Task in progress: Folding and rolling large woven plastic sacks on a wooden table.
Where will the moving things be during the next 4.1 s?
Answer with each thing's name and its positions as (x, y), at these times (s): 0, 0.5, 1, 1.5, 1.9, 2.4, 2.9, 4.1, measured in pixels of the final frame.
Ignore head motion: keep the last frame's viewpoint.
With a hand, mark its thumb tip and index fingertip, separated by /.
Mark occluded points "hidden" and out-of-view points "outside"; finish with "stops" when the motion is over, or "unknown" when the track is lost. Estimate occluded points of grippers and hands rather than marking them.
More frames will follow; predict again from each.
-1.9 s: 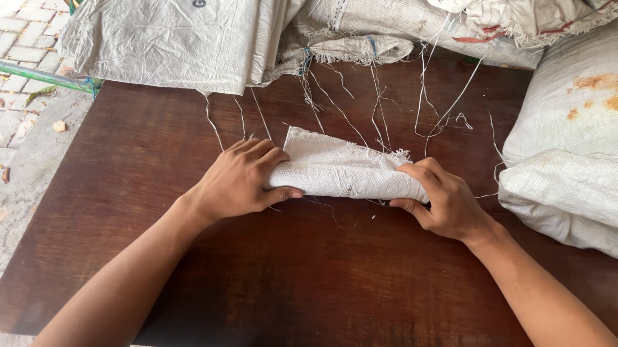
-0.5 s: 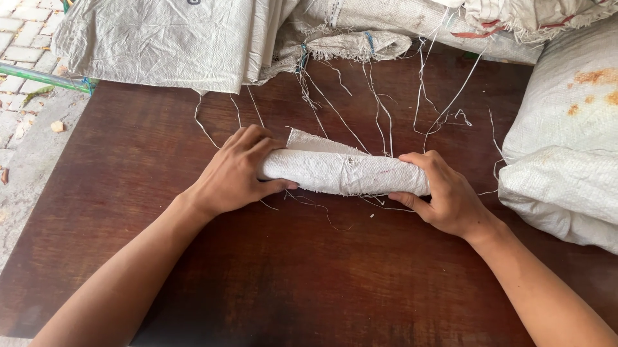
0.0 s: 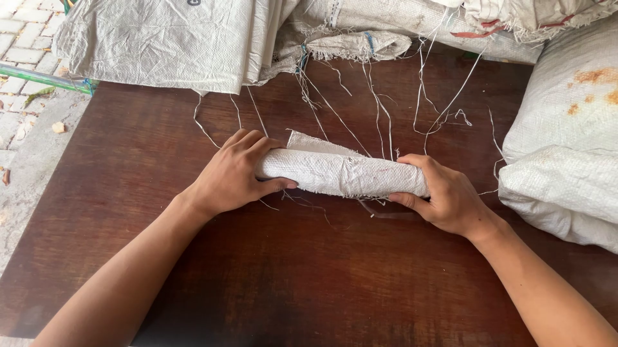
left hand: (294, 189)/(278, 144) (292, 193)/(276, 144) (292, 192)/(277, 143) (292, 189)/(278, 145) (292, 199)/(282, 144) (292, 196)/(279, 145) (301, 198)/(301, 147) (297, 187)/(309, 147)
right hand: (393, 200)/(401, 161) (391, 200)/(401, 163) (387, 213)/(394, 168) (390, 209)/(387, 169) (391, 210)/(391, 170) (389, 206)/(390, 169) (401, 200)/(403, 173) (398, 204)/(388, 178)

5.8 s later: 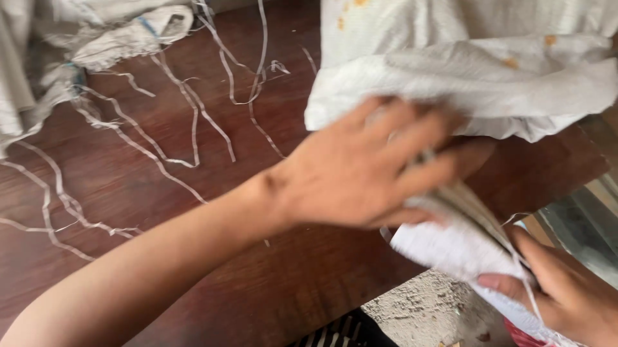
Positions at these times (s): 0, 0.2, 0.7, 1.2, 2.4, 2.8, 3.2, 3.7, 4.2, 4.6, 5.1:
rolled white woven sack: (468, 246) (495, 212) (508, 190) (533, 175) hidden (572, 127) (571, 127) (579, 124) hidden hidden hidden
stuffed white sack with orange stains: (454, 48) (497, 50) (503, 59) (508, 66) (465, 27) (465, 28) (463, 26) (463, 23) (468, 26) (463, 26) (313, 77)
left hand: (446, 219)/(476, 147) (470, 98)/(507, 24) unknown
right hand: (480, 281)/(480, 238) (511, 262)/(520, 224) (531, 238)/(537, 191) (548, 212)/(557, 171) (576, 35)/(536, 8) (589, 70)/(557, 66) (612, 122)/(585, 102) (617, 141)/(596, 102) (570, 69)/(592, 58) (554, 100)/(569, 80) (416, 195)/(409, 169)

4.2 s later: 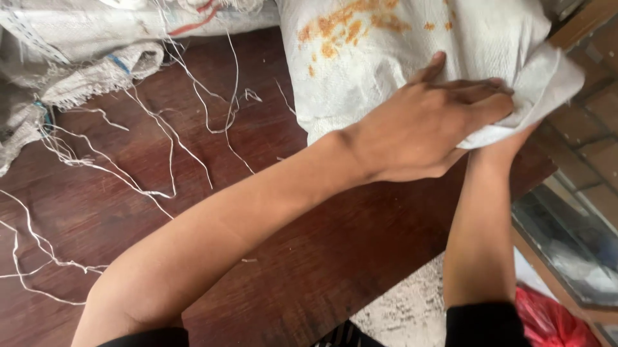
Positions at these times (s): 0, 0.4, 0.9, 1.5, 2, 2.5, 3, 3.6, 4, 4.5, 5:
white sack printed GARAM BERYODIUM: hidden hidden outside outside outside outside (62, 326) (121, 272) (116, 269) (65, 190) (62, 168)
stuffed white sack with orange stains: (415, 53) (411, 54) (275, 103) stops
left hand: (454, 128)/(510, 96) (437, 157)/(474, 119) (19, 214)/outside outside outside outside (83, 330)/(99, 297) outside outside outside outside
right hand: (515, 85)/(534, 73) (505, 114)/(516, 94) (382, 214)/(374, 189) (95, 202)/(70, 175) outside (115, 103)/(104, 69) (188, 219)/(171, 196) (222, 190)/(189, 197) (234, 227)/(189, 228) (202, 168)/(213, 170) (190, 178)/(201, 139)

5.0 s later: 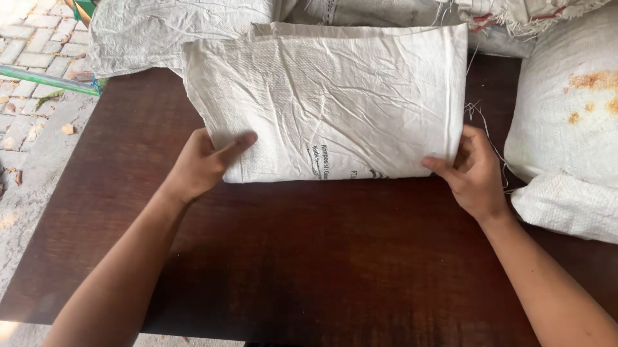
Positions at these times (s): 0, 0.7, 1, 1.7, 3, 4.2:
white sack printed GARAM BERYODIUM: (333, 106) (319, 117) (306, 101) (397, 196) (361, 120) (313, 105)
left hand: (252, 142)/(247, 163) (258, 144)/(252, 155) (246, 133)/(239, 116) (396, 337)/(431, 274) (201, 80)/(185, 60) (181, 133)/(160, 119)
right hand: (428, 158)/(445, 131) (428, 152)/(444, 128) (416, 160)/(432, 132) (436, 155)/(445, 129) (532, 121)/(482, 115) (455, 164)/(461, 166)

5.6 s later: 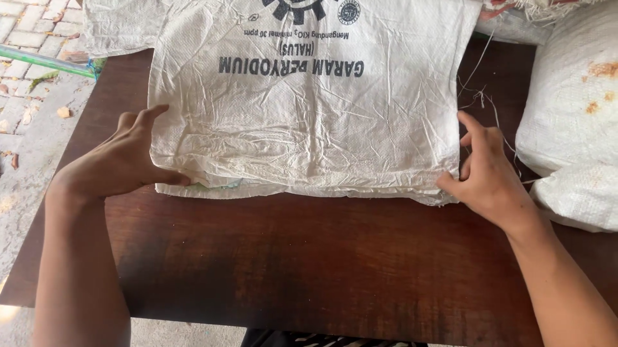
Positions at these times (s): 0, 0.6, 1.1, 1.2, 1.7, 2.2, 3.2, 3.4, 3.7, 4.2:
white sack printed GARAM BERYODIUM: (307, 101) (303, 105) (299, 120) (298, 127) (313, 144) (316, 155) (340, 166) stops
left hand: (194, 189)/(160, 101) (183, 113)/(138, 78) (160, 86)/(149, 74) (151, 80)/(149, 74) (185, 102)/(183, 93) (132, 64)/(187, 67) (257, 117)/(242, 87) (291, 113)/(254, 90) (347, 111)/(341, 71) (379, 102)/(385, 67)
right hand: (442, 177)/(459, 121) (415, 193)/(418, 170) (424, 195)/(405, 191) (421, 201)/(411, 194) (373, 234)/(355, 220) (363, 255)/(363, 246) (374, 274)/(386, 261) (375, 272)/(388, 260) (374, 276)/(382, 259) (372, 268)/(384, 251)

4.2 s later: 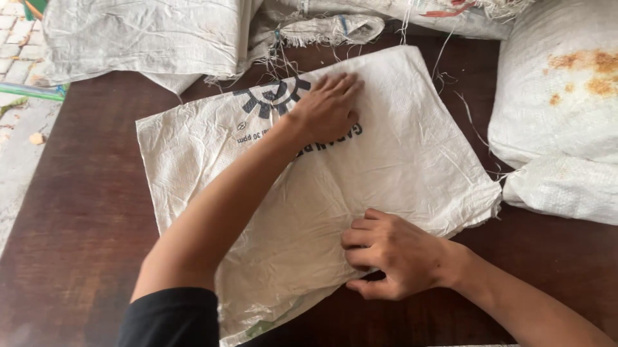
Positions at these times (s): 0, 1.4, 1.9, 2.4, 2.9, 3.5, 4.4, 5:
white sack printed GARAM BERYODIUM: (319, 185) (334, 176) (333, 170) (268, 124) (278, 136) (282, 138) (283, 139) (279, 122)
left hand: (357, 109)/(361, 74) (400, 74)/(403, 45) (341, 73)/(332, 54) (150, 37)/(137, 34) (129, 124)/(157, 111) (146, 155)/(177, 129) (151, 165)/(184, 152) (152, 133)/(153, 126)
right hand: (354, 289)/(366, 270) (354, 288)/(379, 265) (350, 290)/(364, 266) (406, 159)/(394, 134) (400, 181)/(376, 167) (406, 187)/(376, 175) (402, 191)/(378, 173) (400, 190)/(378, 164)

